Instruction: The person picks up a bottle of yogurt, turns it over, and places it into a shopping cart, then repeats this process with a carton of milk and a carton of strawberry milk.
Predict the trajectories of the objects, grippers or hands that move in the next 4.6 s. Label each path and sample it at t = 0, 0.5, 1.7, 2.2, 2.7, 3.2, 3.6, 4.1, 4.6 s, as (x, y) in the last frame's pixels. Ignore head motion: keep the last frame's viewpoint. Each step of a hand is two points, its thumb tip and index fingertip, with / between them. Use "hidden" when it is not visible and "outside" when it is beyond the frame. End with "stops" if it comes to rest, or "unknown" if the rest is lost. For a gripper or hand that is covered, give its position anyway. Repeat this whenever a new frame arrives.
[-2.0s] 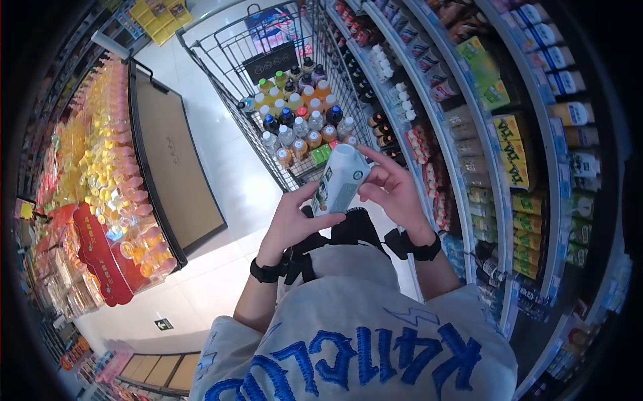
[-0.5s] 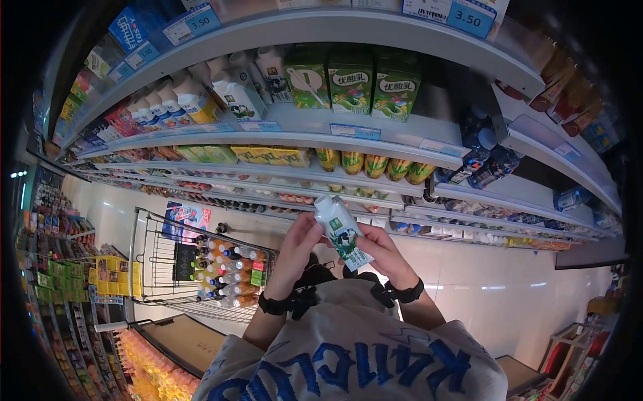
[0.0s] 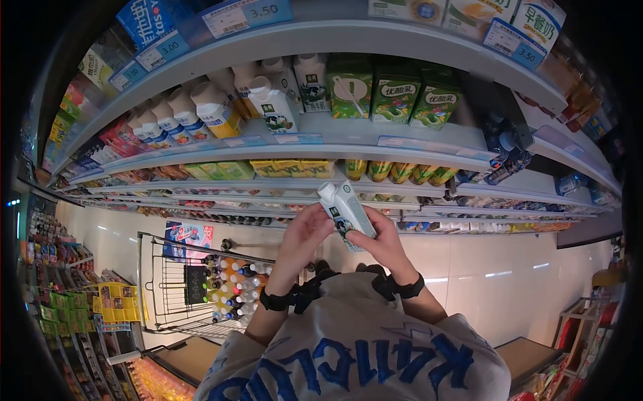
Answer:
white milk carton with screw cap: (347, 215) (315, 218) (322, 212) (311, 225) (312, 216) (318, 234) (315, 226) stops
left hand: (330, 224)/(329, 204) (296, 221)/(296, 203) (300, 228)/(296, 200) (295, 228)/(287, 202) (301, 223)/(292, 195) (309, 254)/(306, 212) (308, 234)/(289, 187) (288, 208)/(305, 203) (280, 209)/(299, 204)
right hand: (349, 236)/(348, 207) (341, 224)/(331, 206) (352, 239)/(340, 216) (349, 233)/(323, 223) (324, 256)/(333, 215) (322, 254)/(327, 218) (323, 263)/(329, 221) (321, 256)/(323, 220) (318, 254)/(317, 217)

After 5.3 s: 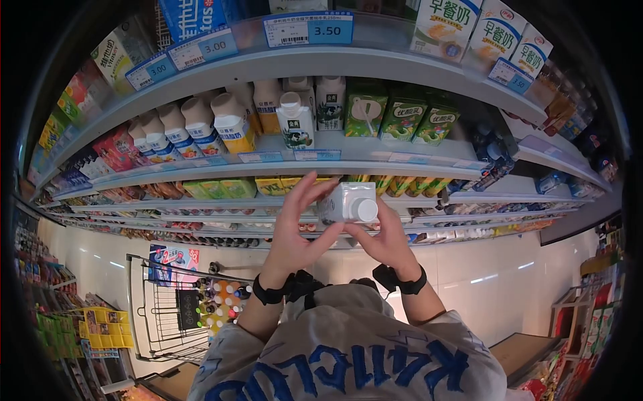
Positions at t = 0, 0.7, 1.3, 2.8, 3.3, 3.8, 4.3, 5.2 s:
white milk carton with screw cap: (348, 204) (341, 123) (333, 118) (327, 120) stops
left hand: (340, 225)/(315, 172) (346, 196)/(320, 145) (341, 190)/(323, 145) (345, 277)/(327, 260) (301, 341)/(279, 329) (249, 388)/(239, 381) (245, 352)/(247, 351) (274, 327)/(275, 323)
right hand: (345, 228)/(354, 194) (342, 148)/(358, 112) (335, 142)/(349, 117) (357, 287)/(348, 276) (319, 344)/(309, 335) (280, 364)/(273, 354) (263, 328)/(261, 321) (269, 318)/(262, 320)

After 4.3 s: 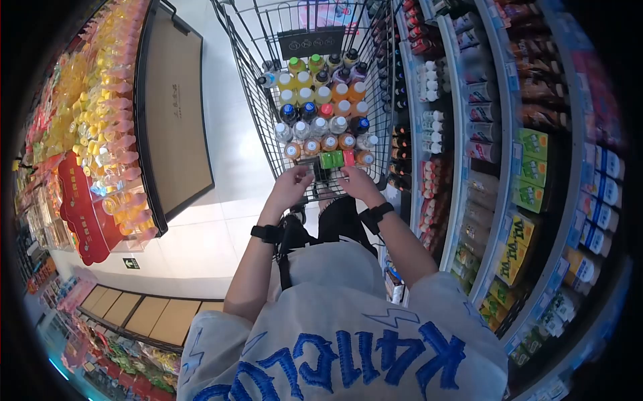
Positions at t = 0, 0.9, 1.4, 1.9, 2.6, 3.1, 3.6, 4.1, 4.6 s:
green yogurt drink carton: (325, 160) (328, 155) (342, 175) (345, 304) (443, 348) (464, 350) (483, 343) (494, 335) (498, 342)
left hand: (313, 177)/(307, 170) (317, 167)/(318, 164) (320, 168)/(320, 164) (330, 308)/(347, 292) (430, 366)/(449, 349) (474, 365)/(485, 339) (495, 358)/(505, 338) (498, 350)/(522, 325) (501, 359)/(528, 336)
right hand: (339, 179)/(344, 171) (330, 161)/(323, 150) (350, 190)/(347, 157) (371, 334)/(379, 287) (436, 379)/(443, 355) (456, 370)/(459, 349) (468, 360)/(479, 344) (482, 349)/(491, 339) (483, 361)/(492, 343)

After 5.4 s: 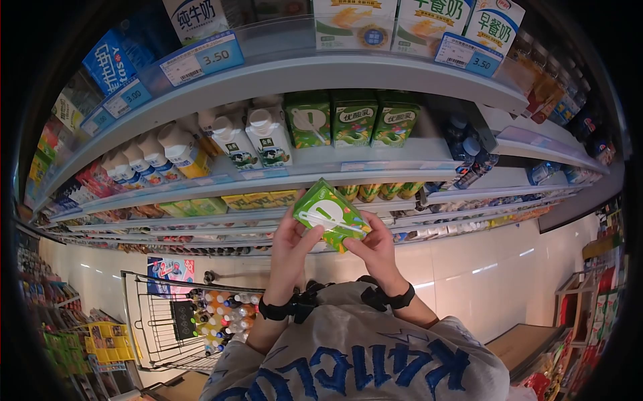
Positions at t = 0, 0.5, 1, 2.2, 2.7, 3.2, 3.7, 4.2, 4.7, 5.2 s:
green yogurt drink carton: (331, 216) (328, 217) (323, 225) (327, 227) (322, 227) (327, 240) (329, 243) (324, 240) (338, 214) (325, 162)
left hand: (319, 228)/(305, 197) (318, 225)/(308, 201) (320, 235)/(304, 199) (316, 242)/(305, 204) (310, 238)/(290, 197) (302, 232)/(300, 211) (302, 230)/(319, 240) (306, 238)/(302, 213) (321, 236)/(304, 198) (315, 209)/(295, 173)
right hand: (346, 242)/(352, 212) (336, 244)/(351, 214) (335, 261)/(338, 217) (343, 241)/(350, 214) (353, 242)/(353, 220) (346, 255)/(342, 221) (341, 260)/(344, 224) (348, 254)/(345, 222) (352, 235)/(361, 203) (343, 182)/(358, 160)

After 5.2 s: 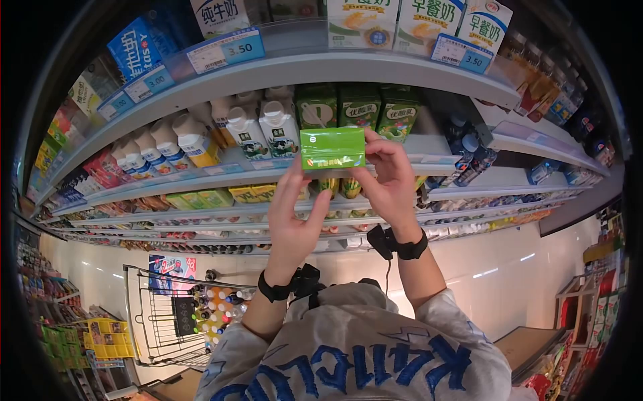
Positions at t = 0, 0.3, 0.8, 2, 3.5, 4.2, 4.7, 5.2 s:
green yogurt drink carton: (333, 150) (326, 130) (317, 133) stops
green yogurt drink carton: hidden hidden hidden (263, 315) (263, 315) (263, 315) (259, 311) (244, 325)
left hand: (322, 194)/(305, 159) (318, 181)/(298, 148) (323, 188)/(301, 153) (345, 226)/(324, 193) (235, 384)/(227, 380) (258, 326)/(261, 325) (261, 322)/(261, 319) (241, 333)/(231, 326)
right hand: (349, 167)/(363, 147) (342, 150)/(354, 134) (335, 148)/(343, 123) (356, 204)/(355, 184) (255, 352)/(249, 342) (262, 317)/(253, 312) (259, 315)/(257, 313) (246, 328)/(237, 321)

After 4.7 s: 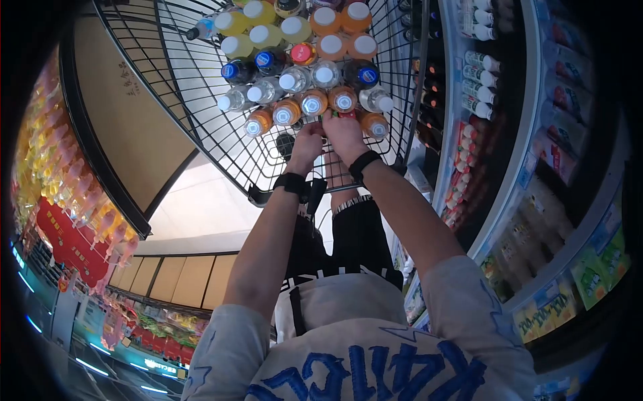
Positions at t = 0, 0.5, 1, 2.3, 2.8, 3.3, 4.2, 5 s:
green yogurt drink carton: (335, 114) (336, 181) (321, 360) outside outside outside stops
left hand: (318, 135)/(322, 126) (322, 212)/(322, 152) (315, 379)/(321, 355) outside outside outside outside/(458, 398) outside/(461, 399)
right hand: (331, 124)/(331, 116) (339, 211)/(342, 166) (323, 385)/(358, 374) outside outside outside outside/(446, 396) outside

